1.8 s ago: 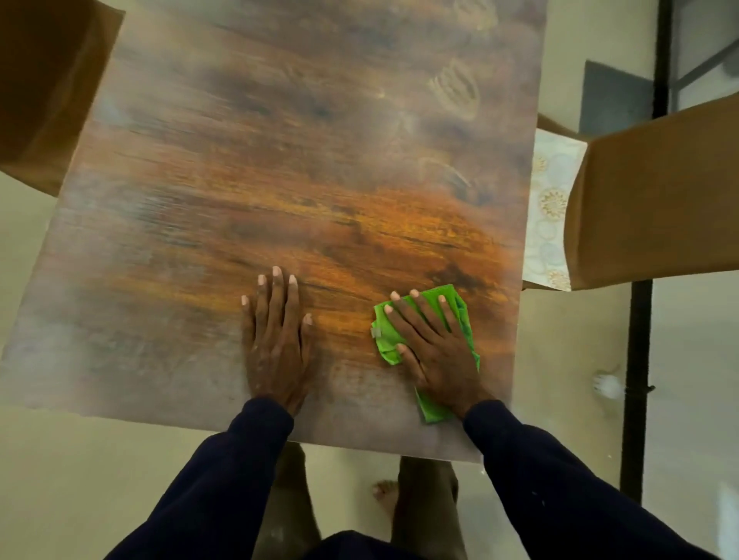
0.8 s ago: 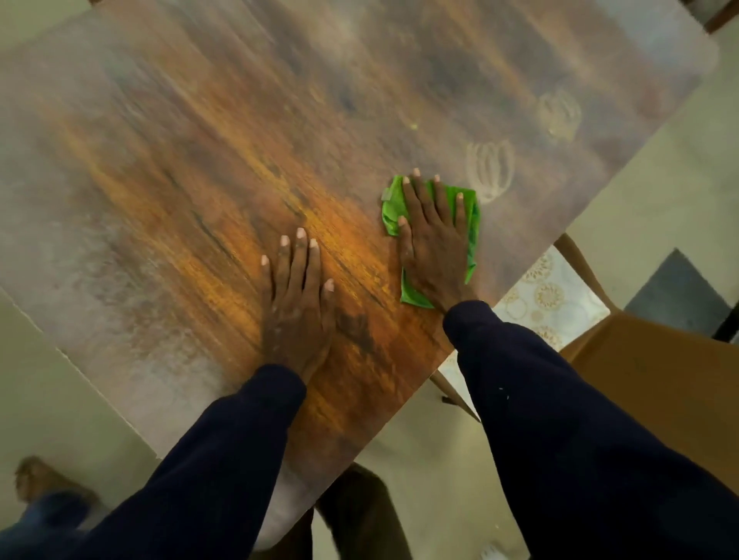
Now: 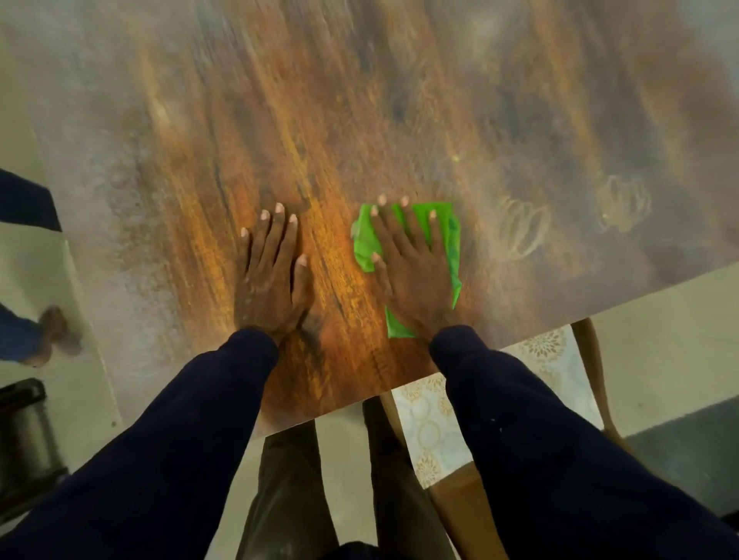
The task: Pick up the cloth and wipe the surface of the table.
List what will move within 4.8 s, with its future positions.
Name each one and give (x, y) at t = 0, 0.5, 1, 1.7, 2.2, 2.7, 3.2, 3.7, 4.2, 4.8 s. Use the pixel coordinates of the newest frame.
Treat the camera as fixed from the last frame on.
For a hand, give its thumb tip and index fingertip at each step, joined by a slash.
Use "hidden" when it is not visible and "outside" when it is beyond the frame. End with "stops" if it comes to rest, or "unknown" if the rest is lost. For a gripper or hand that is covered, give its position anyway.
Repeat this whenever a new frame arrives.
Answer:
green cleaning cloth: (411, 259) (419, 195) (440, 246) (414, 213) (336, 161) (330, 168) (354, 320) (450, 263) (499, 275) (560, 291)
left hand: (291, 254)/(279, 215) (283, 252)/(268, 215) (277, 247)/(263, 210) (267, 225)/(251, 187) (245, 222)/(224, 192) (194, 258)/(171, 225) (233, 317)/(215, 282) (339, 325)/(312, 289) (396, 324)/(375, 291) (442, 351)/(413, 323)
right hand: (380, 260)/(382, 217) (388, 186)/(392, 144) (409, 237)/(400, 197) (388, 220)/(371, 184) (304, 169)/(293, 126) (298, 162)/(293, 121) (332, 318)/(329, 278) (421, 249)/(429, 211) unknown

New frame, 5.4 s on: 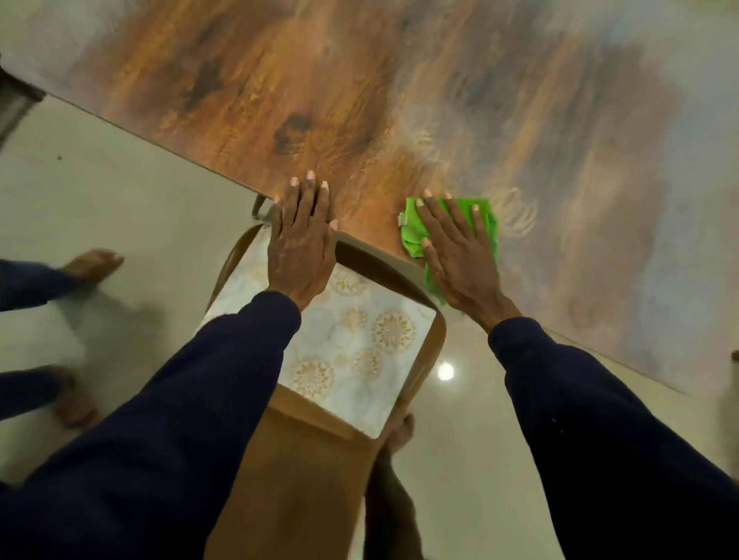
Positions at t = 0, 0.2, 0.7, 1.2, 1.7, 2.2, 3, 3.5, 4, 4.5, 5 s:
green cleaning cloth: (451, 242) (481, 234) (457, 174) (512, 184) (479, 161) (449, 85) (427, 70) (484, 139) (435, 142) (439, 124) (480, 227)
left hand: (330, 220)/(320, 185) (350, 237)/(332, 202) (378, 233)/(347, 207) (426, 233)/(396, 208) (421, 213)/(389, 190) (385, 171)/(353, 147) (351, 146)/(321, 120) (387, 176)/(361, 145) (353, 174)/(329, 143) (346, 155)/(321, 126) (376, 183)/(358, 148)
right hand: (434, 234)/(432, 197) (454, 216)/(451, 182) (432, 165)/(420, 132) (485, 180)/(464, 150) (456, 169)/(430, 141) (419, 84)/(402, 54) (400, 71)/(385, 38) (460, 143)/(438, 114) (412, 141)/(401, 104) (415, 112)/(409, 82) (459, 219)/(449, 183)

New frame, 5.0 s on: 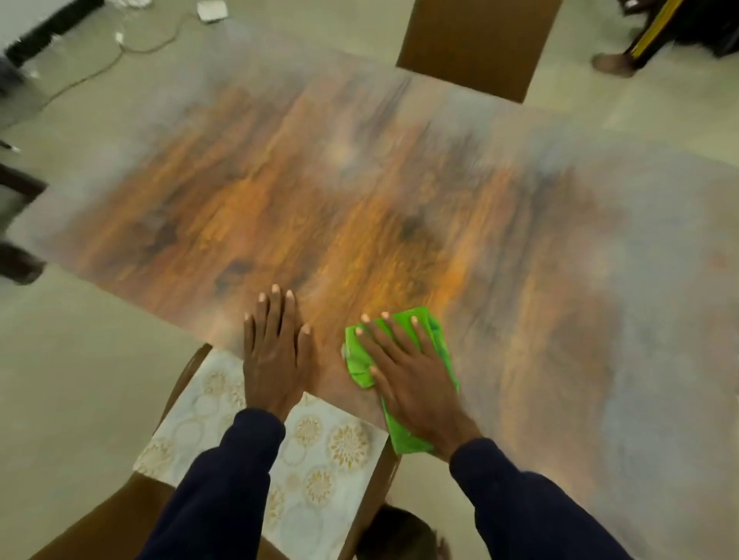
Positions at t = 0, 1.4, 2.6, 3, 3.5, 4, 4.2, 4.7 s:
green cleaning cloth: (405, 368) (359, 331) (404, 326) (506, 376) (539, 433) (519, 415) (569, 465) (509, 326)
left hand: (300, 325)/(285, 292) (255, 321)/(242, 288) (316, 310)/(307, 276) (350, 321)/(349, 284) (411, 351)/(408, 313) (416, 356)/(416, 319) (417, 356)/(419, 320) (412, 339)/(414, 302)
right hand: (382, 361)/(373, 322) (332, 334)/(324, 299) (379, 319)/(383, 285) (482, 348)/(490, 313) (512, 413)/(519, 372) (499, 401)/(509, 362) (544, 450)/(548, 406) (490, 306)/(505, 278)

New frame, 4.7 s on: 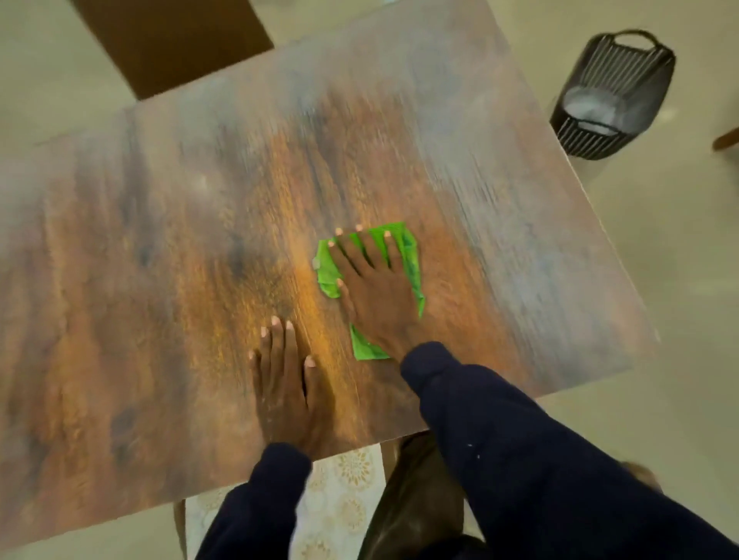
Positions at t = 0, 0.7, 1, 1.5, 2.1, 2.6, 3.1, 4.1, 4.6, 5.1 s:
green cleaning cloth: (373, 282) (354, 285) (388, 357) (508, 285) (567, 280) (552, 281) (463, 219) (529, 307) (515, 301) (561, 239)
left hand: (303, 362)/(284, 328) (267, 328)/(256, 296) (272, 330)/(259, 298) (373, 346)/(353, 313) (490, 362)/(449, 344) (500, 353)/(460, 347) (537, 319)/(497, 337) (593, 360)/(562, 392) (706, 375)/(688, 422) (685, 364)/(659, 405)
right hand: (343, 281)/(340, 243) (322, 290)/(318, 252) (355, 356)/(347, 314) (470, 271)/(467, 233) (533, 293)/(495, 265) (539, 311)/(493, 298) (452, 253)/(411, 252) (556, 335)/(515, 359) (535, 336)/(498, 364) (569, 265)/(533, 293)

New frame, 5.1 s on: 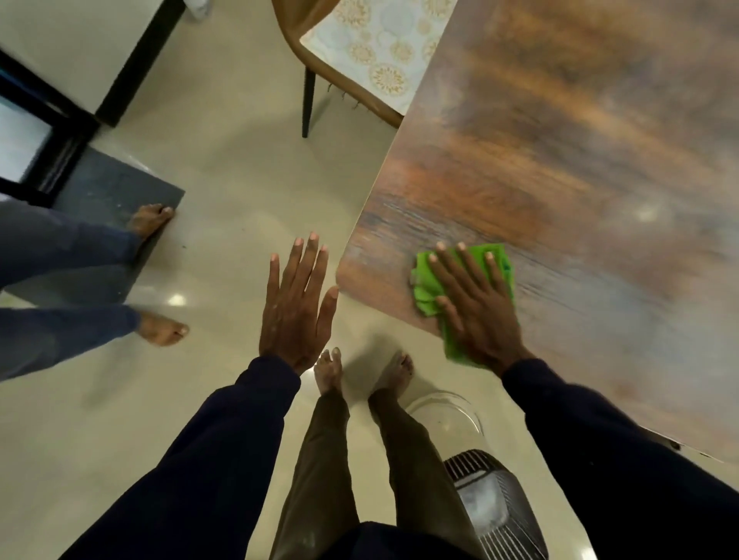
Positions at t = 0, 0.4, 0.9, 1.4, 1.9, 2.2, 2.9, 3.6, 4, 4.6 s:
green cleaning cloth: (466, 296) (456, 265) (562, 239) (564, 300) (483, 284) (551, 291) (626, 324) (528, 295) (484, 225) (504, 264)
left hand: (328, 283)/(317, 244) (405, 245)/(402, 207) (440, 252)/(443, 214) (415, 236)/(409, 199) (417, 240)/(411, 205) (429, 247)/(430, 209) (490, 266)/(492, 225) (408, 244)/(400, 205) (408, 192)/(415, 154) (472, 136)/(504, 111)
right hand: (444, 284)/(442, 245) (435, 265)/(444, 225) (538, 219)/(555, 186) (535, 284)/(538, 245) (453, 276)/(460, 236) (524, 271)/(534, 234) (594, 310)/(609, 275) (501, 289)/(498, 249) (459, 211)/(487, 180) (508, 234)/(547, 237)

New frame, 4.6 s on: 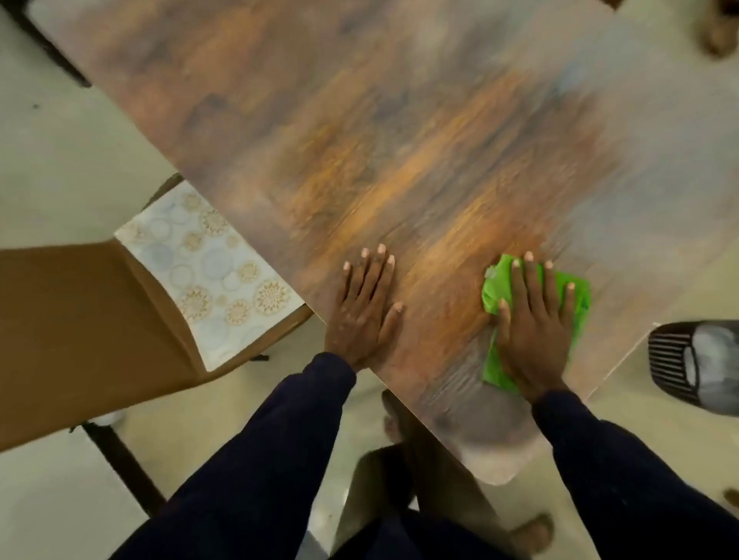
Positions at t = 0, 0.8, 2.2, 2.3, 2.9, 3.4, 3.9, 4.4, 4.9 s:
green cleaning cloth: (533, 319) (402, 270) (503, 412) (511, 386) (539, 374) (528, 388) (541, 341) (603, 226) (665, 215)
left hand: (394, 294)/(381, 254) (298, 199)/(309, 164) (423, 307)/(445, 274) (435, 312)/(456, 279) (437, 322)/(446, 285) (427, 312)/(430, 276) (465, 284)/(463, 248) (499, 253)/(483, 219) (535, 261)/(518, 226)
right hand: (502, 299)/(518, 263) (384, 241)/(415, 218) (501, 376)/(542, 363) (507, 355)/(548, 341) (522, 345)/(553, 318) (508, 365)/(526, 327) (512, 328)/(526, 287) (572, 219)/(586, 177) (632, 210)/(626, 171)

